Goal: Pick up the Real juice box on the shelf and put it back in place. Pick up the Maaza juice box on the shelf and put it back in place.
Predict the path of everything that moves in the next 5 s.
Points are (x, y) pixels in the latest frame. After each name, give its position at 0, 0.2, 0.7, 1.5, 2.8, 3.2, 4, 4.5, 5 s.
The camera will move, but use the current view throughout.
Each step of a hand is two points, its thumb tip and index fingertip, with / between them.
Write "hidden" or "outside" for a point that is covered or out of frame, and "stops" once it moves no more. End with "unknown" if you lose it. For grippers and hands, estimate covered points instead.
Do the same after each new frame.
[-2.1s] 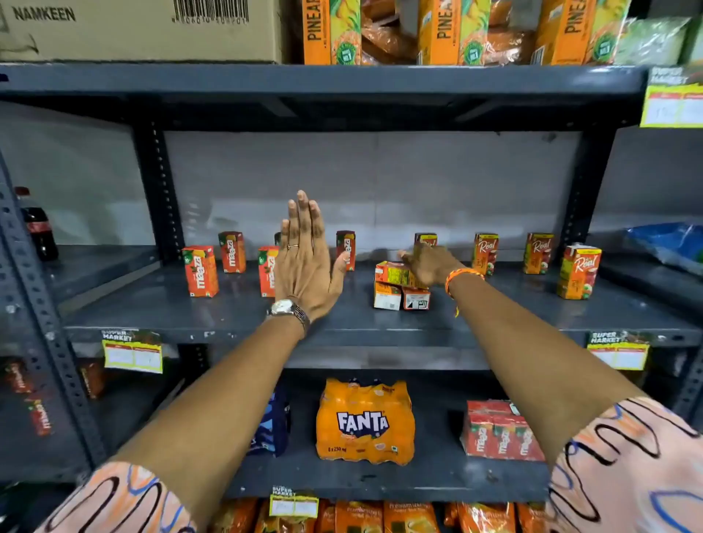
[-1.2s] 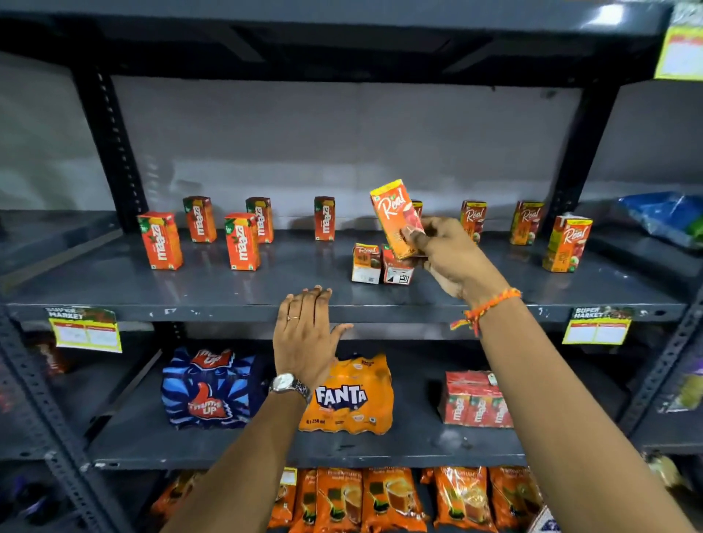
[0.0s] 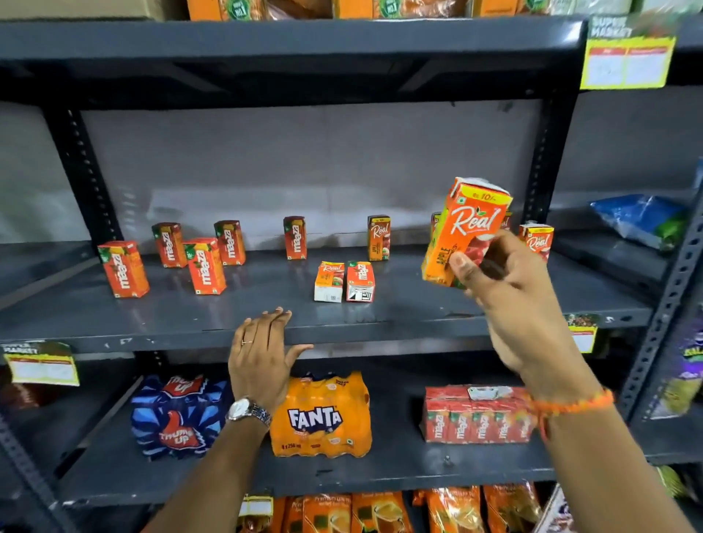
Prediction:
orange Real juice box: (466, 233) (461, 246) (472, 258) stops
red Maaza juice box: (360, 281) (360, 281) (360, 281) (356, 279) (376, 240) (406, 209) (344, 235) (267, 258) (271, 269)
left hand: (306, 340)/(280, 316) (306, 341)/(281, 316) (305, 340)/(280, 314) (306, 339)/(280, 313) (306, 339)/(280, 313) (306, 340)/(282, 313) (255, 344)/(223, 313) (230, 343)/(212, 317) (229, 346)/(212, 321)
right hand: (452, 254)/(457, 240) (457, 264)/(465, 248) (469, 274)/(478, 262) (351, 281)/(379, 287) (383, 260)/(386, 259) (410, 250)/(402, 244) (323, 269)/(332, 254) (276, 283)/(285, 266) (281, 286)/(289, 279)

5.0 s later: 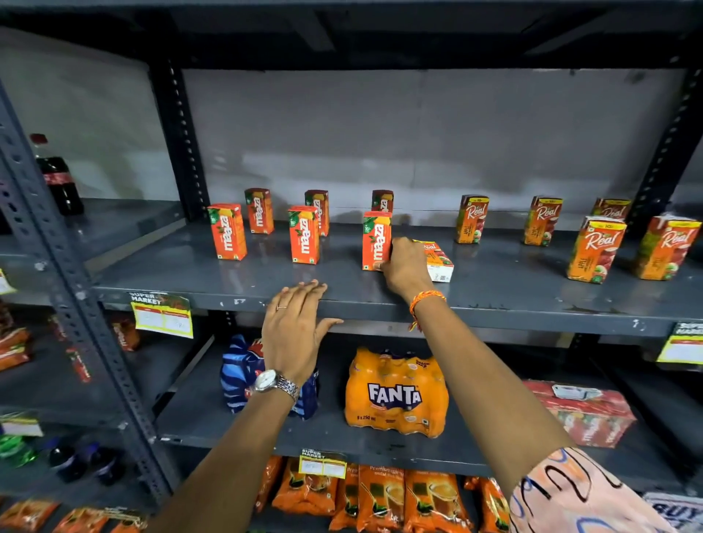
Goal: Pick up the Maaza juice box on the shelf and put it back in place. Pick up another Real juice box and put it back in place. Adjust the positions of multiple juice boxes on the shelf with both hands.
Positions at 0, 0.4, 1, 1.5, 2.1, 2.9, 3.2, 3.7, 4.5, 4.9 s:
orange Real juice box: (436, 260) (434, 259) (432, 257) (516, 205) (642, 218) (510, 239) (512, 240) (511, 240) (502, 240) (503, 240)
orange Real juice box: (666, 247) (666, 247) (666, 247) (666, 247) (666, 247) (666, 247) (666, 247) (666, 247) (666, 247) (683, 234)
left hand: (337, 315)/(318, 289) (348, 328)/(329, 301) (338, 312)/(317, 285) (368, 317)/(331, 285) (434, 321)/(417, 287) (471, 312)/(430, 280) (503, 278)/(458, 237) (512, 267)/(501, 252) (508, 270)/(494, 248) (478, 296)/(449, 274)
right hand: (383, 259)/(389, 253) (428, 253)/(443, 256) (443, 253)/(448, 263) (510, 223)/(499, 222) (583, 245)/(617, 225) (500, 263)/(522, 236) (580, 253)/(653, 223) (589, 268)/(586, 250) (593, 266)/(594, 249) (659, 253)/outside

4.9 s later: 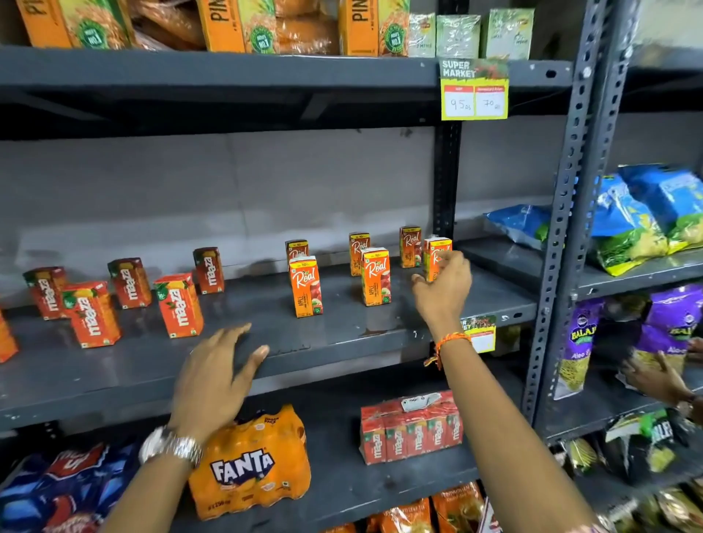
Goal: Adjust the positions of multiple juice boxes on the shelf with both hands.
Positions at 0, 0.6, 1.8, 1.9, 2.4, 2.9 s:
left hand: (267, 349)/(249, 330) (256, 374)/(238, 347) (121, 337)/(121, 319) (89, 338)/(74, 323) (85, 341)/(88, 323) (84, 343)/(84, 324)
right hand: (416, 277)/(442, 257) (414, 280)/(447, 266) (252, 294)/(273, 252) (198, 320)/(222, 272) (184, 328)/(197, 311) (182, 334)/(197, 314)

